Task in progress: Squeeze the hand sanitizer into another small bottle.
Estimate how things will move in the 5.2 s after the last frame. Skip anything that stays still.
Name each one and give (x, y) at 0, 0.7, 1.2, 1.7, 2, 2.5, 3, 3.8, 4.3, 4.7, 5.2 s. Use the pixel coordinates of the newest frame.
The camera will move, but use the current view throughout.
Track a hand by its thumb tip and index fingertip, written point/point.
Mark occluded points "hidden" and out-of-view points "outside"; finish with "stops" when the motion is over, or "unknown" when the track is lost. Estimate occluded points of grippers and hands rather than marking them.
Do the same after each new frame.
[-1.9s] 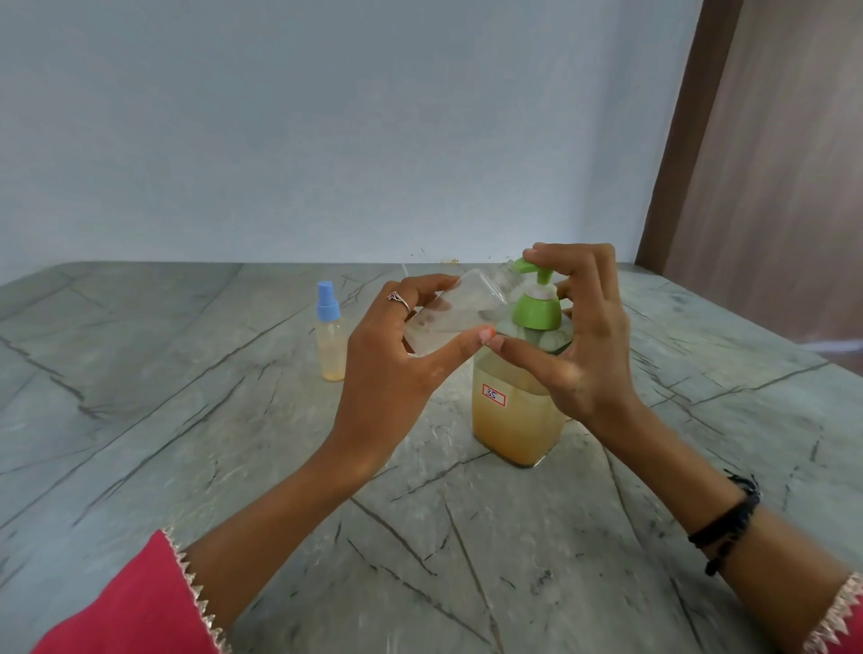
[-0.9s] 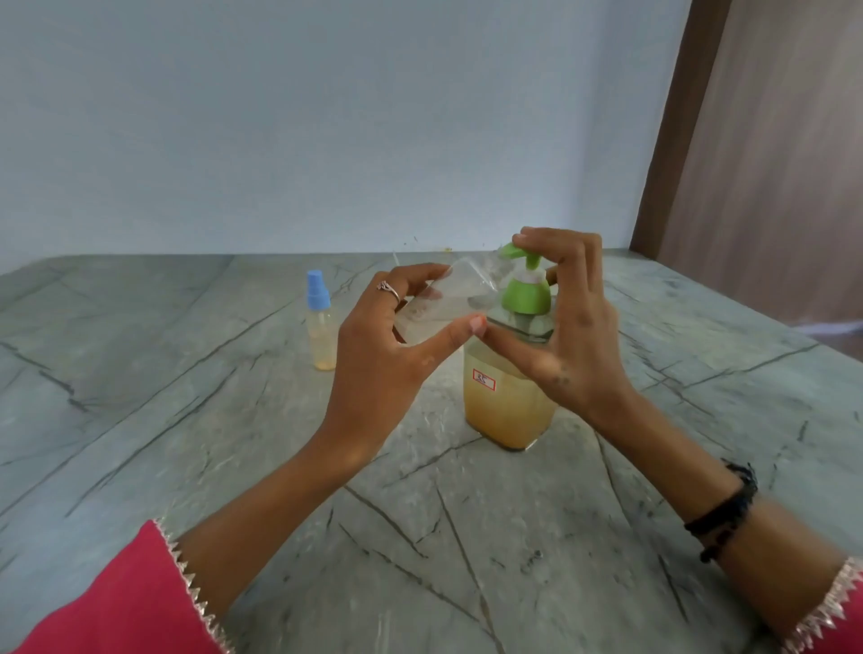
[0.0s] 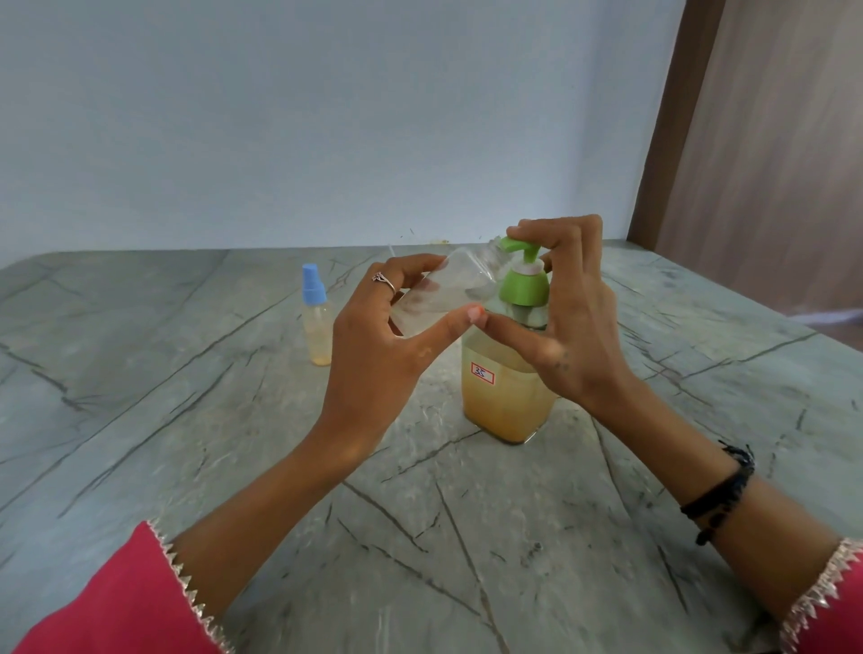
right hand: (474, 301)/(515, 226) (481, 300)/(533, 195) (483, 296)/(516, 231) (478, 305)/(519, 212) (465, 355)/(506, 208) (474, 338)/(510, 229) (472, 338)/(513, 207) (468, 328)/(509, 235) (470, 336)/(510, 217) (468, 321)/(509, 235) (469, 322)/(517, 215)

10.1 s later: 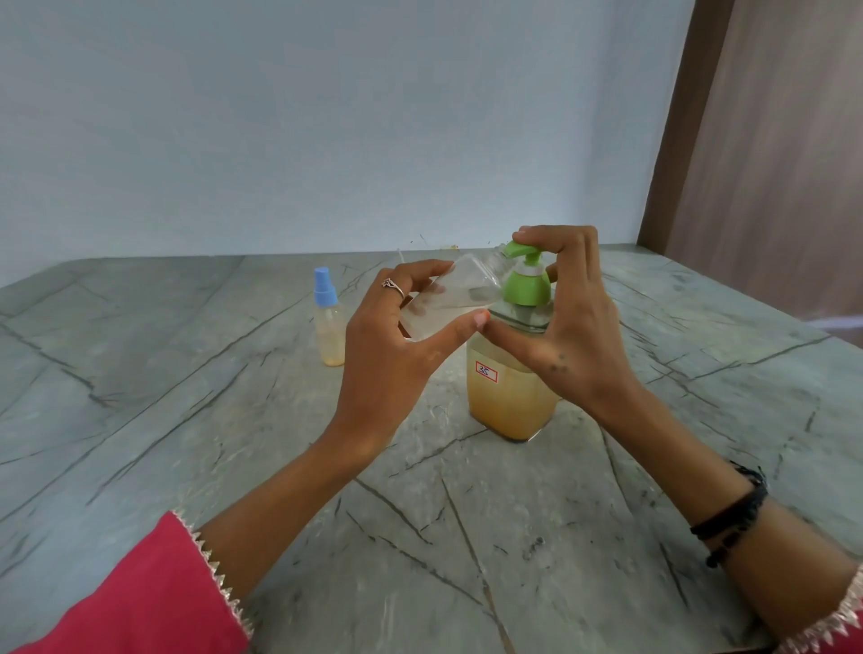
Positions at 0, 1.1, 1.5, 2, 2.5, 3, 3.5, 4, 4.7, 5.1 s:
small clear plastic bottle: (450, 295) (450, 293) (450, 289) (447, 279) (447, 278) (448, 285) stops
left hand: (489, 310)/(451, 263) (485, 308)/(453, 262) (485, 307)/(451, 256) (470, 298)/(451, 246) (470, 297)/(454, 245) (473, 305)/(454, 253) (464, 299)/(442, 252) (473, 309)/(449, 255) stops
right hand: (473, 311)/(516, 238) (489, 301)/(520, 217) (523, 277)/(531, 217) (512, 281)/(538, 209) (494, 292)/(523, 222) (500, 284)/(522, 249) (501, 286)/(518, 222) (504, 284)/(517, 239) (504, 285)/(518, 243) (503, 285)/(517, 231)

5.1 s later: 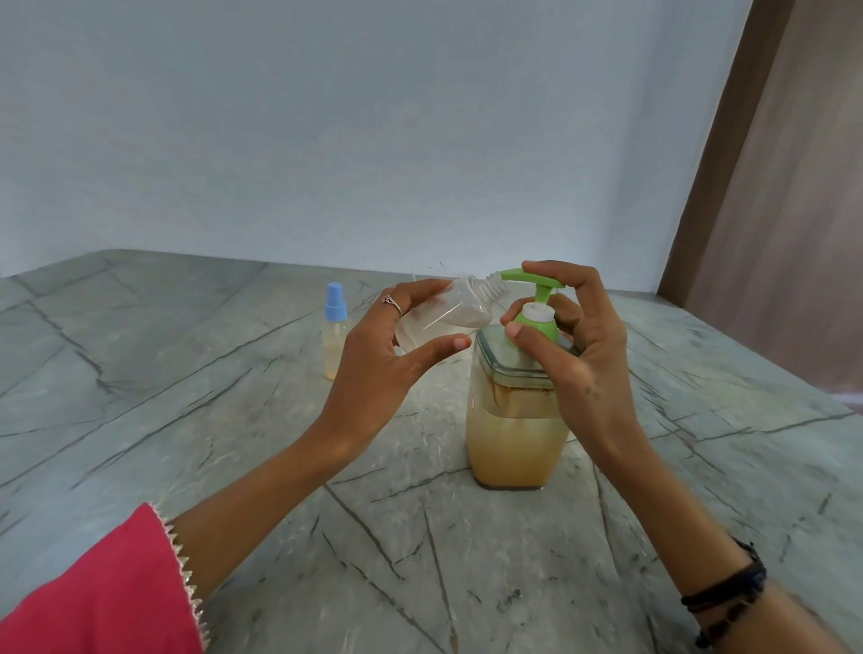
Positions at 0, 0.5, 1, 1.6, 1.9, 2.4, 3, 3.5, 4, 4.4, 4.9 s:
right hand: (507, 319)/(525, 268) (512, 318)/(526, 287) (507, 318)/(526, 267) (508, 319)/(526, 271) (512, 319)/(528, 282) (510, 320)/(525, 268) (511, 320)/(524, 275) (516, 318)/(531, 296) (496, 320)/(526, 264) (509, 313)/(528, 292) (508, 312)/(530, 277)

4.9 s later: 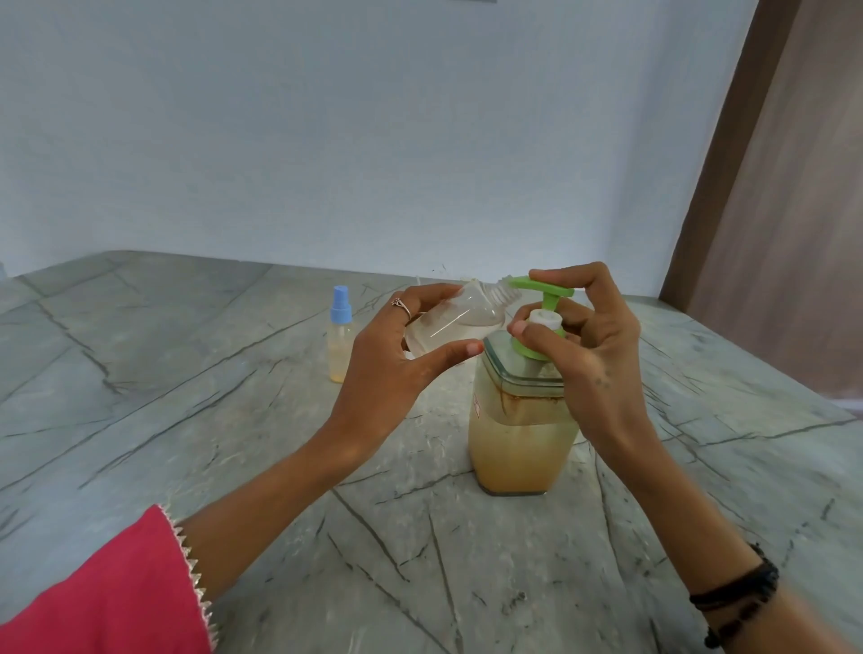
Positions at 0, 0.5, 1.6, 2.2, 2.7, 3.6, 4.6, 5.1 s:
right hand: (513, 317)/(535, 283) (513, 320)/(533, 280) (518, 321)/(536, 303) (504, 328)/(533, 272) (511, 327)/(535, 287) stops

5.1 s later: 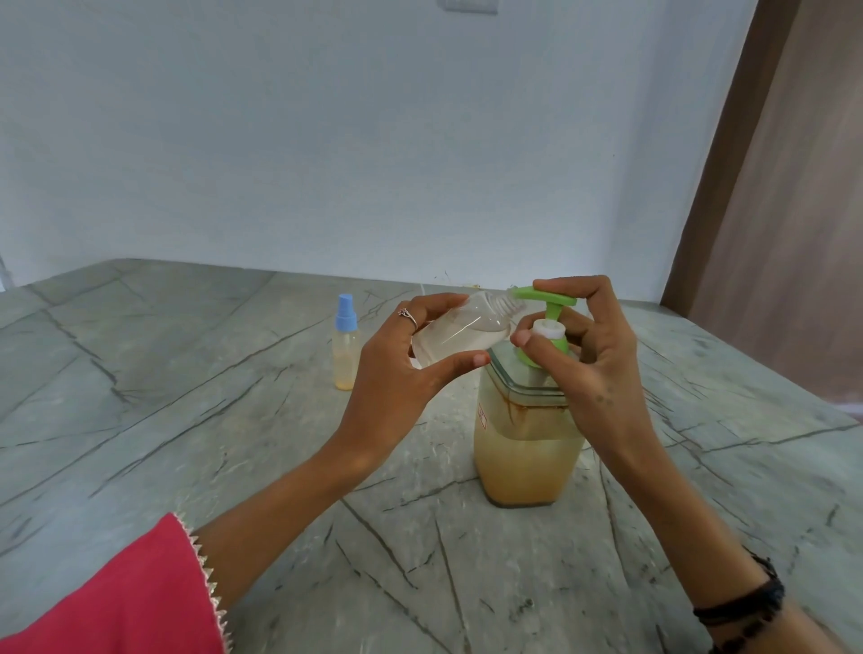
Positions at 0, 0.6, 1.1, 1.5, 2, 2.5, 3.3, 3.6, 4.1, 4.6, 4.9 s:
right hand: (514, 326)/(539, 292) (521, 328)/(536, 296) (528, 327)/(545, 312) (523, 324)/(537, 287) (526, 325)/(543, 284) (533, 326)/(547, 279) (521, 335)/(546, 305) (517, 338)/(543, 289) (531, 339)/(550, 316) (523, 336)/(551, 291) (529, 336)/(549, 305)

